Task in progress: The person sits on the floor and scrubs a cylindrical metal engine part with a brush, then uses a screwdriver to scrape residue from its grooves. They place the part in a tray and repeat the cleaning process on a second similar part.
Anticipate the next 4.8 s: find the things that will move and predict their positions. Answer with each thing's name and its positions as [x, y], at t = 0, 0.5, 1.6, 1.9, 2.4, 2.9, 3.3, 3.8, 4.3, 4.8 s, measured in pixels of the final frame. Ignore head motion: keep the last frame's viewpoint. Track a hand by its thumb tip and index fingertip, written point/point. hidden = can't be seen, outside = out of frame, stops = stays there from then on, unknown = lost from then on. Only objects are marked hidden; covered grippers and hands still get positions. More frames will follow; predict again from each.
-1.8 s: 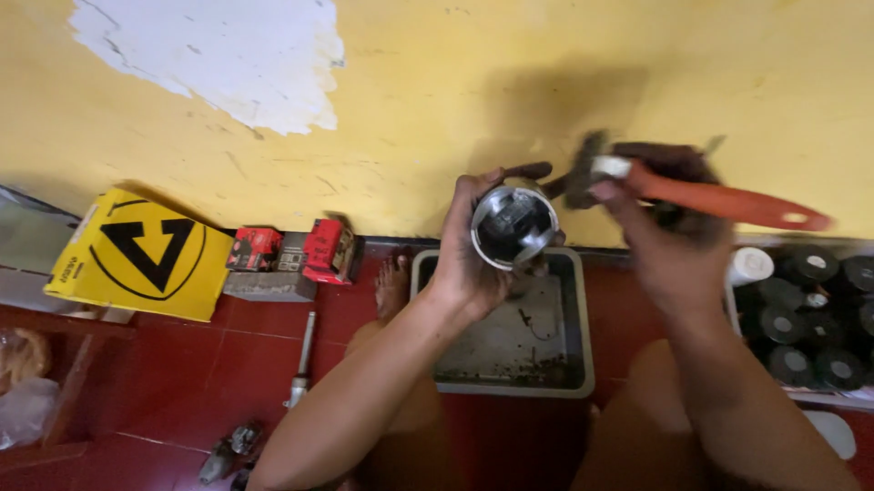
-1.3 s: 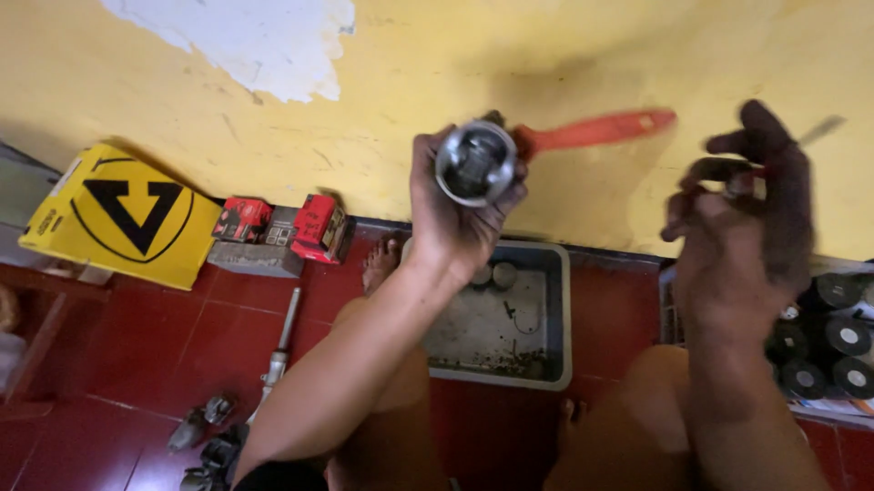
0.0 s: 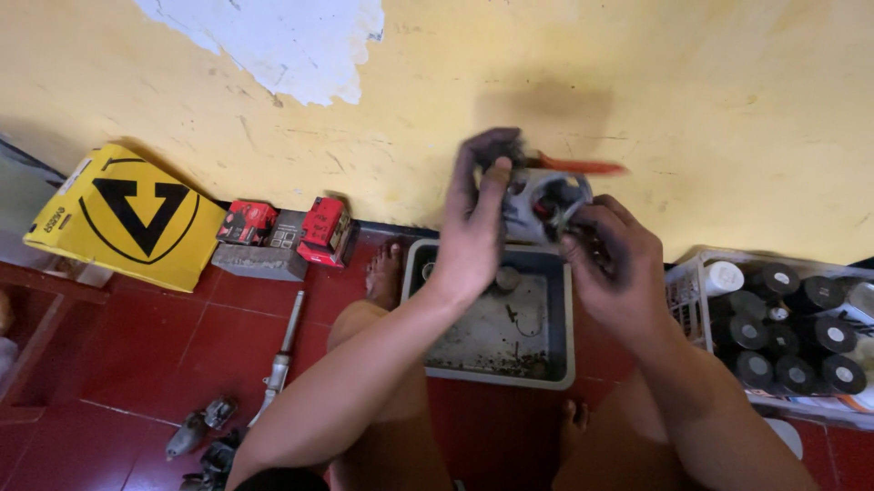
gray metal piston: [544, 205] [545, 214] [564, 210] [562, 208] [560, 197] [496, 141] [528, 187] [511, 166] [520, 188] [450, 137]
orange-handled paintbrush: [557, 164] [578, 181] [513, 123] [531, 147] [540, 160] [460, 109] [482, 118] [433, 89] [563, 165] [584, 178]
small red screwdriver: [563, 224] [534, 211] [530, 192] [530, 193] [545, 170] [608, 184] [601, 174] hidden hidden hidden
left hand: [503, 161]/[513, 130] [499, 172]/[523, 149] [523, 178]/[508, 192] [520, 176]/[505, 203] [555, 245]/[542, 173] [512, 186]/[468, 135] [535, 235]/[500, 152] [507, 206]/[487, 136] [506, 204]/[509, 162] [409, 126]/[458, 127]
right hand: [563, 226]/[565, 226] [564, 239]/[601, 183] [534, 245]/[593, 173] [534, 242]/[585, 184] [569, 231]/[584, 160] [605, 193]/[594, 190] [581, 207]/[579, 227] [629, 259]/[640, 222] [568, 228]/[590, 167] [584, 198]/[589, 189]

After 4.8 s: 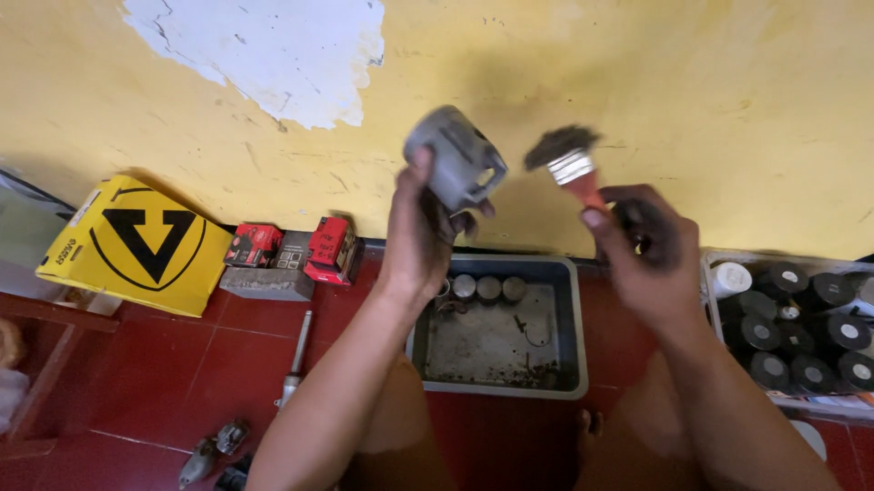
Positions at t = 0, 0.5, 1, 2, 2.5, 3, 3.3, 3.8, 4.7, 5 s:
gray metal piston: [455, 157] [494, 189] [499, 247] [423, 182] [499, 232] [496, 278] [499, 267] [496, 237] [490, 249] [437, 222]
orange-handled paintbrush: [587, 191] [556, 230] [539, 268] [603, 223] [573, 247] [553, 292] [545, 286] [537, 258] [521, 267] [525, 249]
left hand: [416, 150]/[462, 146] [498, 199]/[488, 158] [511, 200]/[495, 211] [407, 179]/[426, 149] [495, 272]/[493, 195] [496, 319]/[491, 244] [516, 237]/[483, 219] [495, 216]/[486, 197] [506, 229]/[502, 227] [426, 189]/[444, 192]
right hand: [589, 210]/[594, 201] [554, 250]/[559, 234] [550, 272]/[535, 261] [633, 227]/[586, 248] [577, 277]/[580, 249] [551, 304]/[558, 291] [536, 302]/[538, 281] [544, 264]/[544, 260] [525, 274]/[523, 262] [534, 270]/[535, 255]

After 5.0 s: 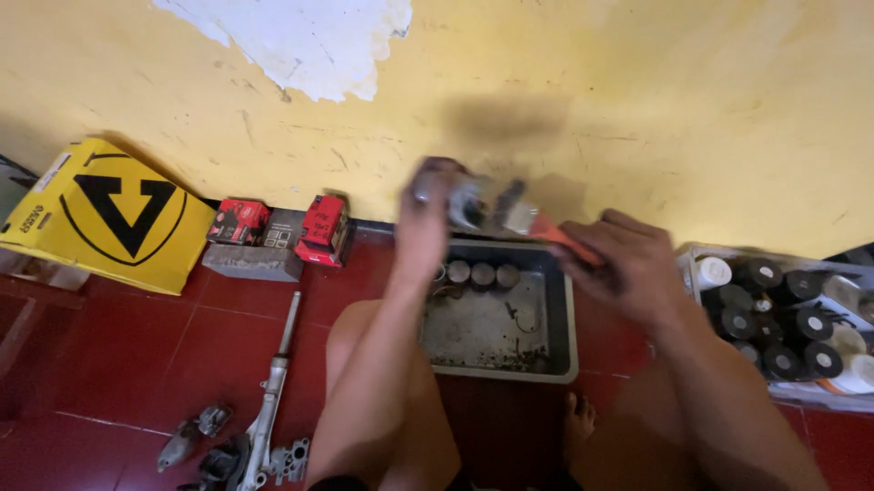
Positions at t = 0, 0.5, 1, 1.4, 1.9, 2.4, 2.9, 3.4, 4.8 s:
gray metal piston: [462, 200] [497, 219] [513, 238] [428, 184] [514, 248] [458, 220] [449, 208] [477, 226] [465, 217]
orange-handled paintbrush: [549, 232] [527, 243] [543, 256] [579, 232] [536, 213] [522, 210] [486, 206] [526, 213] [524, 200]
small red screwdriver: hidden hidden hidden hidden hidden hidden [613, 203] [575, 286] [575, 181]
left hand: [454, 166]/[469, 171] [496, 193]/[512, 194] [521, 210]/[535, 214] [399, 157]/[422, 159] [509, 220]/[531, 205] [437, 172]/[471, 190] [418, 177]/[458, 150] [453, 187]/[480, 186] [444, 182]/[498, 147]
right hand: [557, 253]/[559, 238] [528, 264]/[525, 252] [540, 274]/[545, 257] [573, 246]/[579, 232] [536, 231]/[535, 237] [526, 233]/[530, 231] [594, 220]/[592, 179] [581, 316]/[559, 237] [553, 209]/[567, 178]

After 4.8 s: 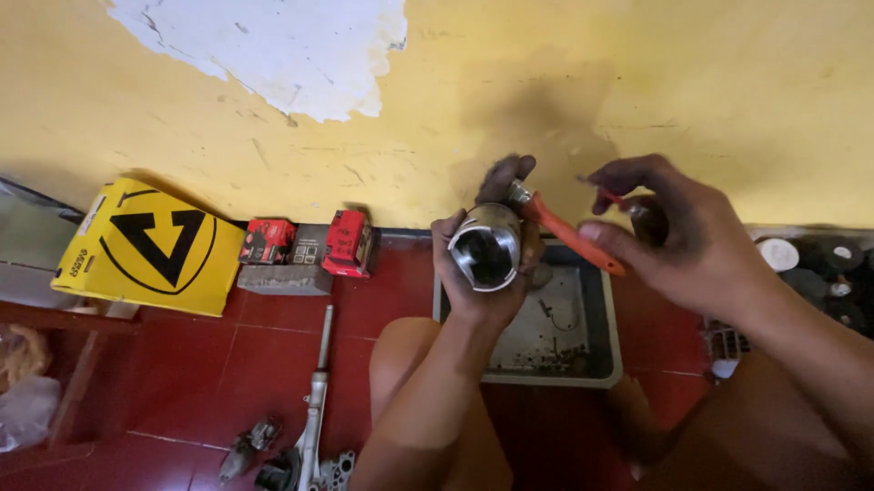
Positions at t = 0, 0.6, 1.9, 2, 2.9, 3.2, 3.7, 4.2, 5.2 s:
gray metal piston: [486, 248] [507, 246] [484, 207] [512, 216] [471, 197] [541, 230] [551, 230] [484, 203] [440, 199]
orange-handled paintbrush: [552, 224] [584, 183] [604, 229] [585, 246] [654, 164] [596, 225] [596, 235] [589, 253] [545, 264]
left hand: [460, 213]/[517, 166] [478, 211]/[531, 174] [454, 182]/[459, 161] [505, 198]/[506, 177] [517, 202]/[420, 147] [571, 256]/[540, 167] [578, 259]/[546, 162] [443, 180]/[487, 159] [392, 188]/[432, 162]
right hand: [586, 231]/[600, 192] [607, 219]/[605, 203] [630, 263]/[624, 232] [605, 273]/[590, 246] [665, 195]/[671, 172] [631, 256]/[616, 228] [624, 275]/[610, 249] [618, 290]/[602, 250] [573, 292]/[564, 263]

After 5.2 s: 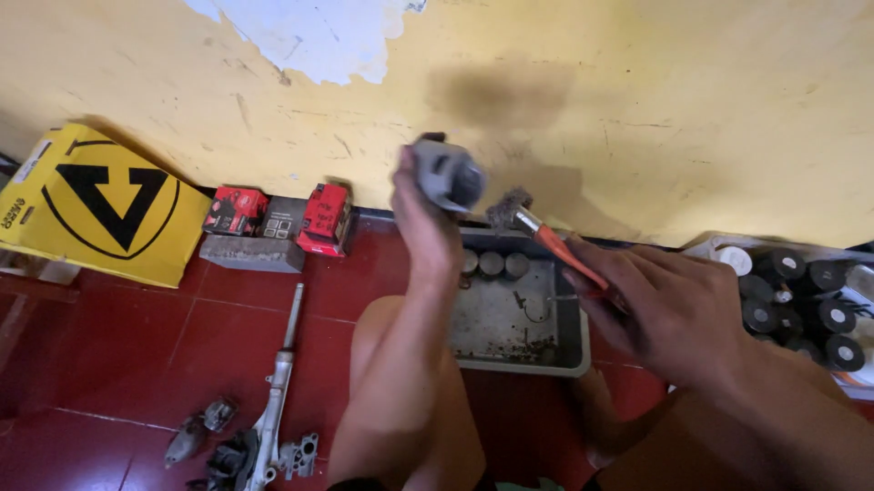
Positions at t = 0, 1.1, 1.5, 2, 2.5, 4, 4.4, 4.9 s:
gray metal piston: [447, 175] [520, 207] [533, 217] [459, 195] [520, 221] [559, 232] [524, 205] [474, 190]
orange-handled paintbrush: [554, 244] [587, 232] [602, 210] [519, 230] [542, 279] [599, 232] [552, 266] [562, 214]
small red screwdriver: hidden hidden hidden [558, 252] [573, 253] hidden [646, 205] hidden
left hand: [401, 157]/[440, 137] [540, 238]/[528, 169] [554, 258]/[541, 177] [418, 170]/[460, 168] [491, 197]/[537, 188] [594, 264]/[550, 187] [509, 192]/[538, 214] [434, 157]/[472, 142]
right hand: [579, 273]/[575, 244] [614, 265]/[604, 233] [625, 243]/[618, 217] [547, 285]/[542, 243] [567, 263]/[566, 233] [621, 249]/[624, 245] [635, 238]/[641, 200] [583, 262]/[575, 222]

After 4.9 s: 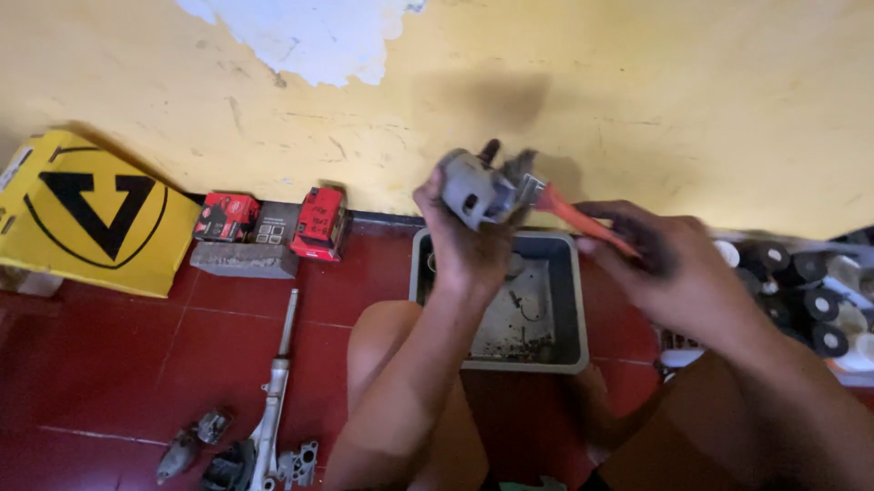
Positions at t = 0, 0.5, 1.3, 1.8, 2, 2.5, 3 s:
gray metal piston: [474, 188] [492, 192] [452, 184] [463, 181] [532, 216] [527, 271] hidden
orange-handled paintbrush: [563, 209] [527, 235] [513, 248] [580, 199] [562, 205] [530, 252] hidden
left hand: [434, 157]/[469, 141] [460, 167]/[487, 169] [420, 158]/[439, 151] [510, 195]/[459, 152] [538, 247]/[523, 183] [493, 229]/[464, 178] [497, 230]/[479, 182]
right hand: [585, 255]/[575, 217] [553, 276]/[538, 235] [530, 284]/[518, 245] [552, 239]/[554, 222] [518, 262]/[548, 217] [527, 288]/[543, 263] [519, 273]/[546, 245]

